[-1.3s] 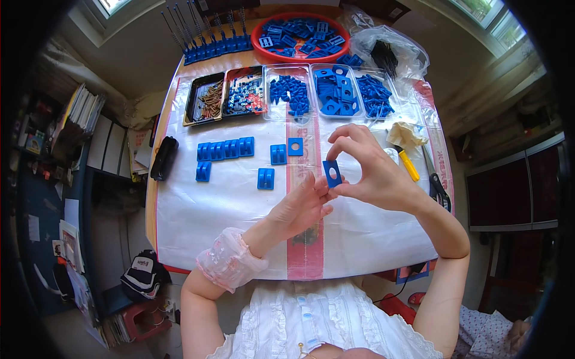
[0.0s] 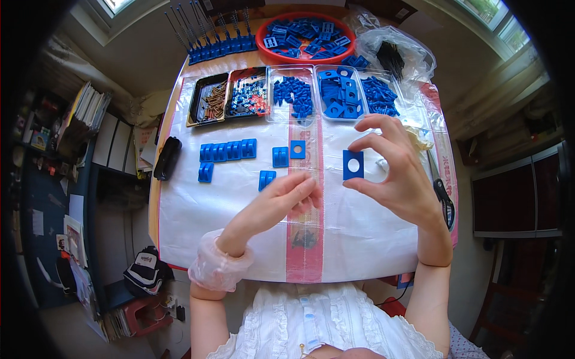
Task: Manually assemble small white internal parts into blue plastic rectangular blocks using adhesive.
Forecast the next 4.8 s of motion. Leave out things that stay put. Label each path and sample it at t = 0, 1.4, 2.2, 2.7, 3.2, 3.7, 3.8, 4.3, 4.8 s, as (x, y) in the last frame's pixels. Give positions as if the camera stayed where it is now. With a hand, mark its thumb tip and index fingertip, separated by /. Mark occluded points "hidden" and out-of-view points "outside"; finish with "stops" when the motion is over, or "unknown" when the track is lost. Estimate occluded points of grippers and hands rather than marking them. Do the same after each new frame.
blue plastic plate with round hole: (353, 165) (326, 179) (321, 179) stops
blue ridged plastic block: (267, 180) (316, 179) stops
left hand: (314, 184)/(318, 197) (306, 173)/(324, 173) stops
right hand: (355, 181)/(360, 156) (332, 192)/(330, 166) (326, 192)/(323, 164) stops

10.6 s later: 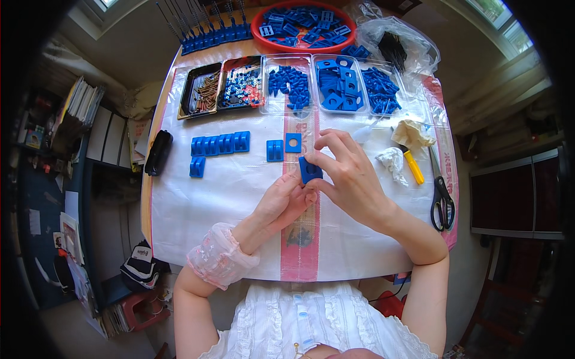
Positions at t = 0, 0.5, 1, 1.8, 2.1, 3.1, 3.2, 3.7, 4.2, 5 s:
blue ridged plastic block: (307, 171) (308, 171) (307, 170) (305, 171) (307, 171) (306, 170) (307, 170) (312, 168) (312, 171) (320, 176)
left hand: (299, 166)/(313, 165) (299, 166)/(313, 165) (298, 166)/(312, 163) (298, 167)/(312, 164) (299, 167)/(313, 164) (299, 167)/(311, 163) (298, 166)/(311, 161) (300, 164)/(311, 156) (305, 171)/(312, 161) (314, 177)/(323, 166)
right hand: (318, 181)/(314, 160) (317, 181)/(313, 159) (319, 179)/(316, 160) (319, 180)/(315, 160) (320, 180)/(315, 160) (318, 182)/(314, 161) (318, 182)/(314, 160) (319, 179)/(318, 157) (314, 183)/(315, 160) (335, 173)/(332, 159)

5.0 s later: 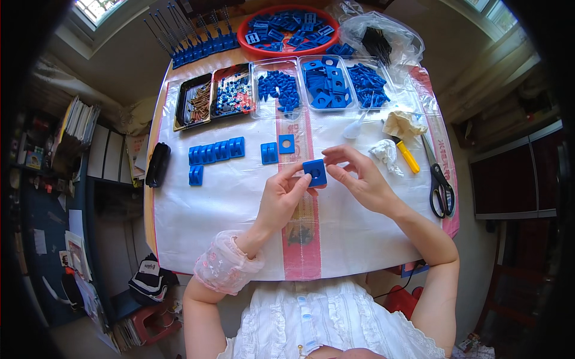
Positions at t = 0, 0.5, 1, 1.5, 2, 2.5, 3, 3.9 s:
blue plastic plate with round hole: (314, 173) (318, 177) stops
blue ridged plastic block: (314, 174) (318, 177) (319, 180) (321, 180) (322, 180) (325, 184) (320, 181) (322, 178)
left hand: (308, 176)/(316, 164) (313, 180)/(318, 168) (314, 182)/(320, 167) (313, 183)/(321, 167) (317, 185)/(322, 164) (318, 192)/(324, 168) (316, 187)/(321, 166) (318, 186)/(322, 165)
right hand: (327, 169)/(324, 156) (327, 175)/(319, 162) (327, 176)/(321, 166) (330, 177)/(327, 169) (329, 178)/(326, 171) (323, 183)/(329, 177) (328, 176)/(326, 175) (329, 179)/(328, 173)

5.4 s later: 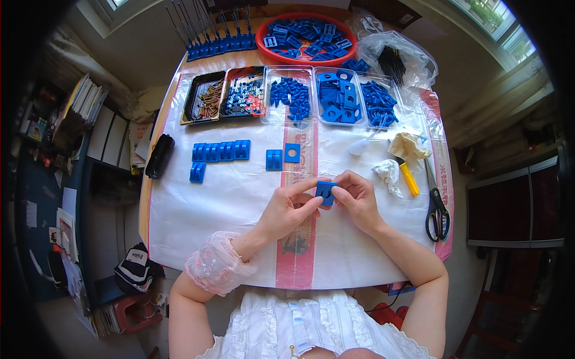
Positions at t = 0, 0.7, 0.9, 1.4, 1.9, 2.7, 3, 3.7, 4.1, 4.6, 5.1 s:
right hand: (334, 188)/(333, 189) (326, 194)/(333, 192) (326, 194)/(334, 193) (333, 187)/(330, 185) (326, 197)/(327, 185) (332, 187)/(331, 188) (333, 184)/(328, 186) (330, 187)/(327, 183) (330, 191)/(328, 189) (326, 196)/(327, 191) (326, 198)/(328, 193)

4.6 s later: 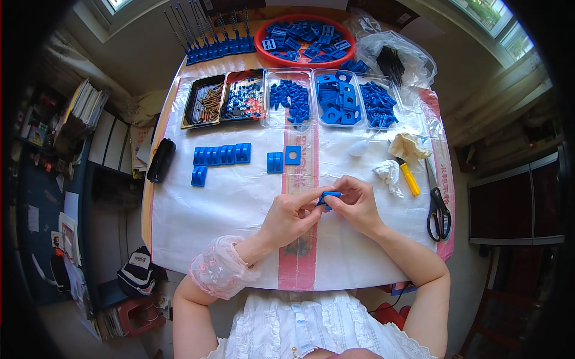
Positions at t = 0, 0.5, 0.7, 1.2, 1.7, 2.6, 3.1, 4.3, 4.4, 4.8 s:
left hand: (320, 208)/(331, 187) (320, 210)/(333, 189) (319, 209)/(333, 190) (321, 205)/(328, 183) (322, 206)/(328, 183) (319, 201)/(325, 179) (318, 195)/(325, 182) (319, 200)/(326, 187) (320, 199)/(326, 187) (318, 195)/(325, 183)

